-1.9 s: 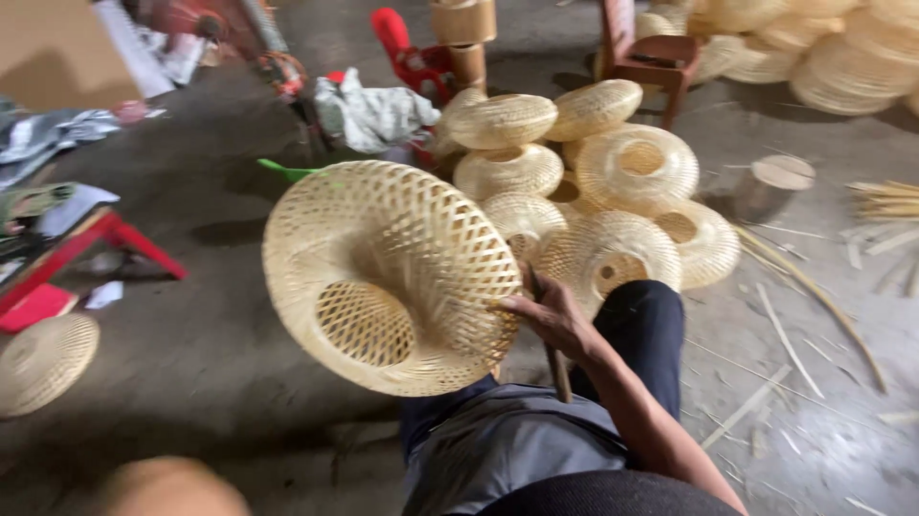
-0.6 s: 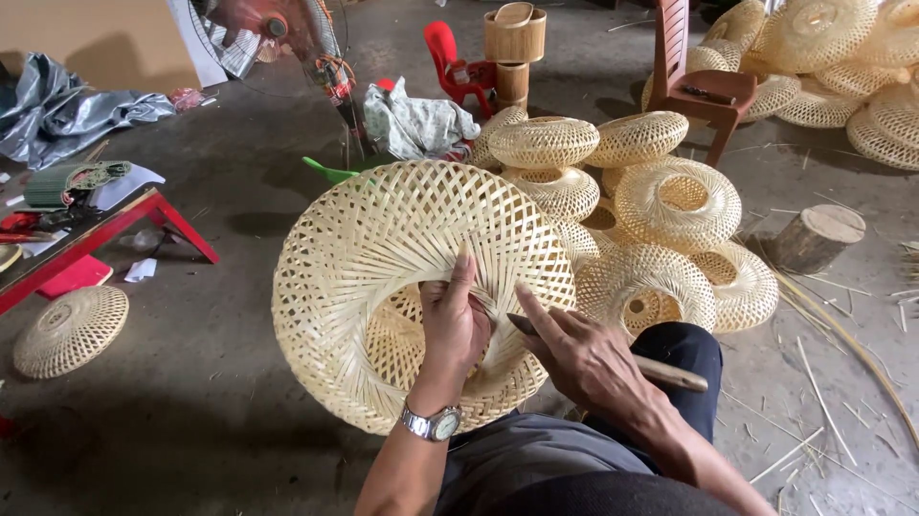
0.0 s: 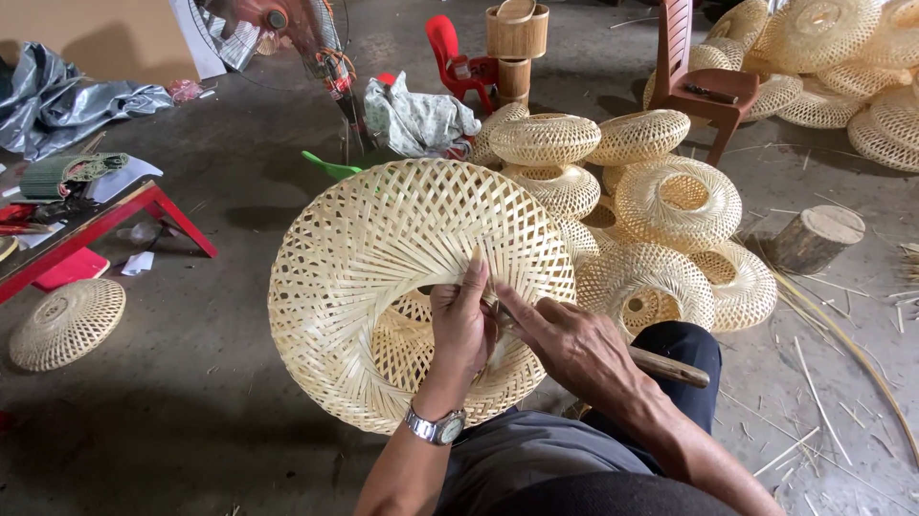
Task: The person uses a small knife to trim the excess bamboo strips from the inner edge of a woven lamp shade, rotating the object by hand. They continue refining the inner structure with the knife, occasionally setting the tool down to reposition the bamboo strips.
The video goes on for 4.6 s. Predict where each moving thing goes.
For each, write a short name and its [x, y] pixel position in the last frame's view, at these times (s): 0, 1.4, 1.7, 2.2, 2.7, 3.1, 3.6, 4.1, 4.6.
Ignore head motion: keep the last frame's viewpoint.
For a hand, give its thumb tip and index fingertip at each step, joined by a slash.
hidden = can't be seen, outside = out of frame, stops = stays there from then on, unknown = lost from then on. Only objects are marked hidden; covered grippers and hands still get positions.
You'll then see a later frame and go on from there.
woven bamboo lamp shade: [421, 294] [424, 293] [422, 300] [430, 287] [447, 254] [448, 234] [458, 235] [430, 226] [393, 222]
knife with wooden handle: [603, 345] [579, 361] [583, 368] [601, 367] [582, 348] [601, 323] [583, 325] [598, 330] [625, 325]
left hand: [473, 260]/[484, 257] [456, 284]/[452, 318] [460, 284]/[470, 301] [441, 278]/[423, 310] [488, 251]/[471, 230] [513, 258]/[485, 223] [484, 237]/[472, 256] [485, 249]/[478, 249] [491, 249]/[481, 254]
right hand: [521, 337]/[503, 282] [535, 332]/[540, 286] [565, 319]/[555, 301] [579, 324]/[568, 311] [540, 311]/[540, 285] [565, 285]/[577, 254] [545, 298]/[558, 250] [580, 285]/[588, 249] [546, 305]/[562, 246]

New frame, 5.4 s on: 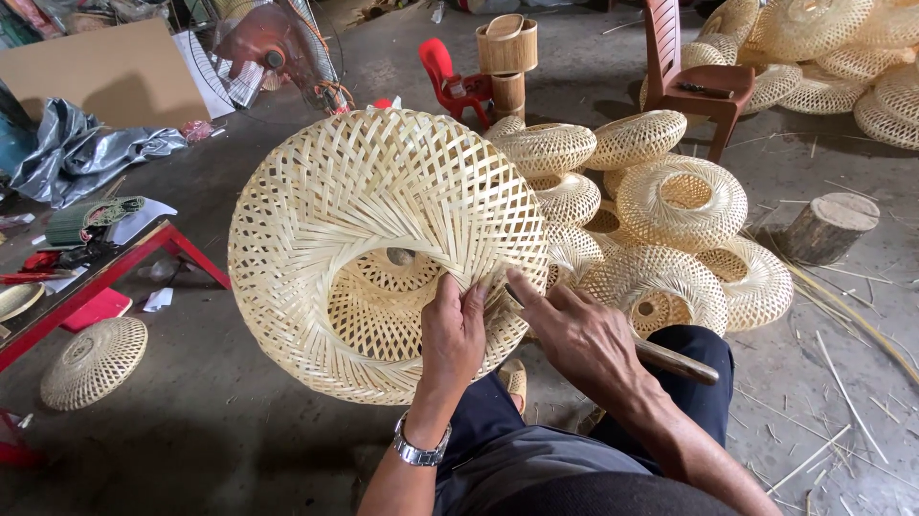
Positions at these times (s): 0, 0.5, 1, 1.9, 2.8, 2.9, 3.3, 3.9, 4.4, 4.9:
woven bamboo lamp shade: [388, 257] [414, 269] [432, 286] [420, 282] [389, 275] [391, 275] [403, 276] [410, 276] [445, 303] [444, 283]
knife with wooden handle: [610, 334] [593, 339] [595, 344] [599, 352] [622, 334] [622, 334] [623, 334] [613, 341] [640, 306] [604, 374]
left hand: [484, 280]/[477, 283] [482, 288]/[482, 277] [483, 296]/[478, 277] [493, 303]/[473, 305] [493, 313]/[475, 290] [492, 313]/[476, 290] [490, 315]/[477, 293] [489, 312]/[479, 296] [503, 332]/[500, 297] [490, 333]/[486, 304]
right hand: [535, 315]/[516, 269] [531, 318]/[514, 279] [631, 243]/[630, 212] [560, 318]/[566, 274] [538, 319]/[549, 251] [537, 320]/[550, 249] [535, 320]/[538, 255] [530, 332]/[517, 283] [562, 307]/[505, 299] [567, 324]/[569, 302]

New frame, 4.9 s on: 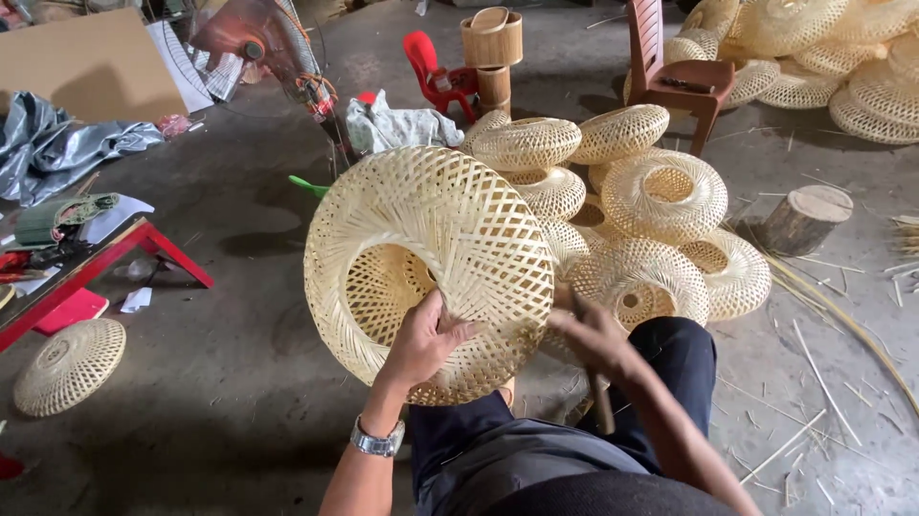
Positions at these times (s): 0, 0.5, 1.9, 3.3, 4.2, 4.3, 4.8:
woven bamboo lamp shade: [429, 275] [424, 290] [381, 314] [385, 336] [391, 329] [392, 324] [383, 316]
knife with wooden handle: [590, 363] [577, 361] [548, 350] [526, 375] [569, 337] [562, 347] [588, 357]
left hand: [477, 325]/[472, 296] [483, 317]/[462, 310] [453, 301]/[454, 293] [454, 309]/[462, 309] [428, 305]/[429, 295] [431, 303]/[436, 297] [444, 315]/[443, 301]
right hand: [553, 314]/[555, 292] [534, 328]/[536, 288] [510, 329]/[518, 267] [487, 335]/[485, 292] [541, 313]/[543, 275] [528, 326]/[530, 280] [518, 334]/[526, 262]

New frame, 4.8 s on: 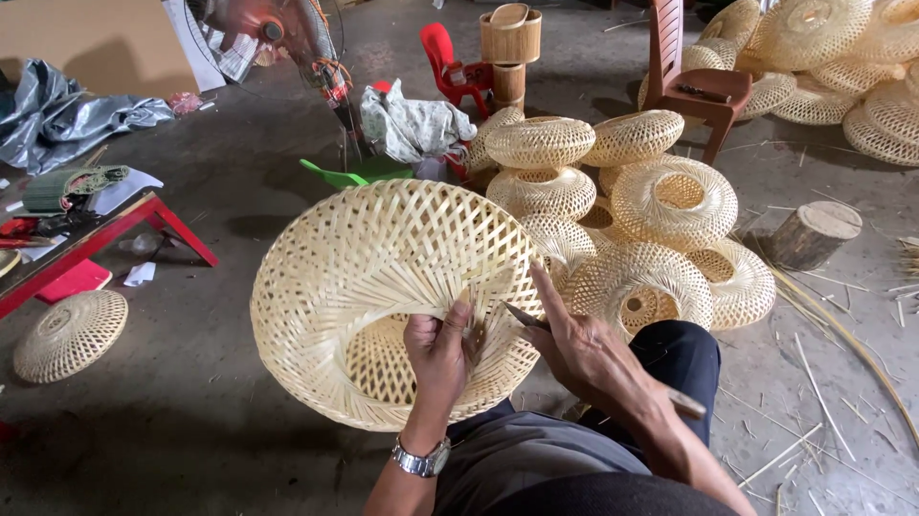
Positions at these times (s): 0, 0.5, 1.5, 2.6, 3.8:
woven bamboo lamp shade: [399, 304] [416, 323] [439, 317] stops
knife with wooden handle: [603, 360] [619, 367] [616, 331] [718, 299] [621, 368]
left hand: [460, 308]/[460, 293] [492, 323]/[480, 305] [518, 343]/[512, 323] [472, 316]/[470, 348] [471, 312]/[483, 333]
right hand: [534, 332]/[545, 261] [541, 341]/[549, 273] [527, 338]/[500, 295] [637, 223]/[650, 173] [542, 355]/[516, 313]

